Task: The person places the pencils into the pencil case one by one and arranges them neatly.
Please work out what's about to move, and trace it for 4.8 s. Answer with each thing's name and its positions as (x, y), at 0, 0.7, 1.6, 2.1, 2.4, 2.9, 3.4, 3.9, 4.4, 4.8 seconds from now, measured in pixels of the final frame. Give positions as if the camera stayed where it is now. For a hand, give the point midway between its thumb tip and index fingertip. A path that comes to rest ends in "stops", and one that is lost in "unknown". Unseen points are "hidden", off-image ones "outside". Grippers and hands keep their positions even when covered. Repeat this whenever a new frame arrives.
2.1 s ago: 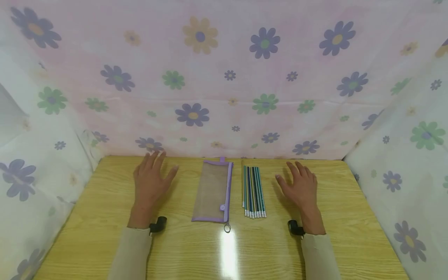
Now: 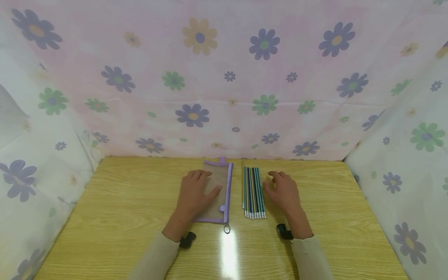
teal striped pencil: (262, 192) (262, 192) (262, 192) (262, 191) (263, 192) (264, 190) (257, 188) (248, 188) (241, 190) (239, 193)
left hand: (211, 180) (223, 186) (223, 189) (223, 189) (224, 188) (223, 187) (225, 187) stops
right hand: (262, 179) (259, 188) (259, 196) (261, 197) (261, 198) (259, 197) (253, 194) (246, 194) (240, 195) (235, 195)

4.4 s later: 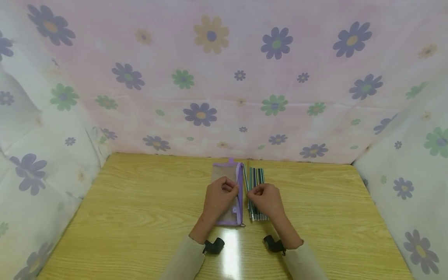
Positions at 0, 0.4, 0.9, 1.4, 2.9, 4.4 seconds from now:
right hand: (246, 196) (241, 196) (240, 195) (241, 194) (261, 194) (263, 196)

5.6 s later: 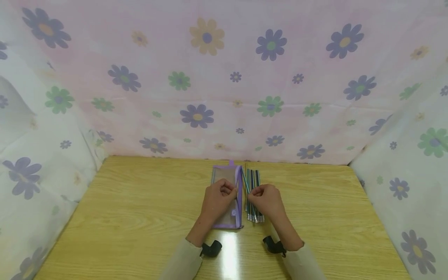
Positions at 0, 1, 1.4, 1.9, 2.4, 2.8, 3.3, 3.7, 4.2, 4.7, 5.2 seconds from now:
teal striped pencil: (249, 194) (242, 195) (239, 196) hidden hidden hidden hidden hidden hidden hidden hidden
right hand: (246, 198) (238, 196) (237, 197) (241, 194) (247, 191) (253, 190) (258, 191) (258, 193) (258, 195) (258, 200) (259, 200)

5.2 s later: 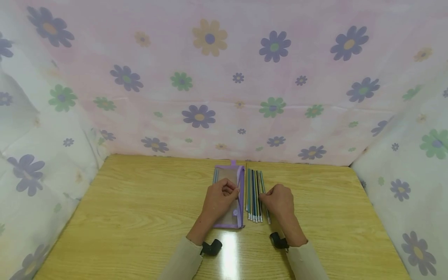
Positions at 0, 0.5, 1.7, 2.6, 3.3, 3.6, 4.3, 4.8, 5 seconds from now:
teal striped pencil: (265, 197) (263, 195) (251, 195) (245, 195) (241, 196) hidden hidden hidden hidden
right hand: (260, 200) (257, 199) (248, 198) (240, 196) (239, 195) (240, 192) (249, 188) (255, 188) (257, 189)

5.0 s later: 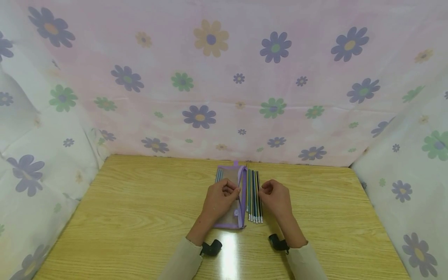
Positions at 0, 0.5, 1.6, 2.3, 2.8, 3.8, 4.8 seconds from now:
black striped pencil: (260, 196) (260, 196) (264, 198) (260, 198) (255, 196) (246, 196) hidden
right hand: (257, 190) (257, 195) (260, 203) (255, 202) (251, 200) (242, 197) (243, 193)

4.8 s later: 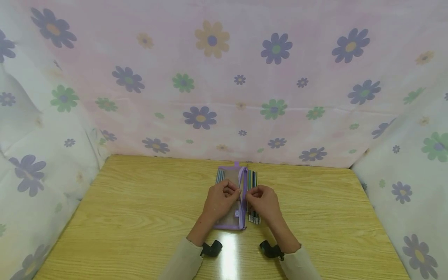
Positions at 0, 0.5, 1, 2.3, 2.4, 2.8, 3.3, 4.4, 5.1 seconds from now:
yellow striped pencil: (258, 198) (258, 198) (258, 198) (262, 200) (262, 200) (262, 199) (259, 199) (247, 198) (244, 198)
right hand: (243, 195) (252, 193) (256, 195) (257, 205) (258, 205) (257, 203) (254, 202) (243, 199) (241, 199)

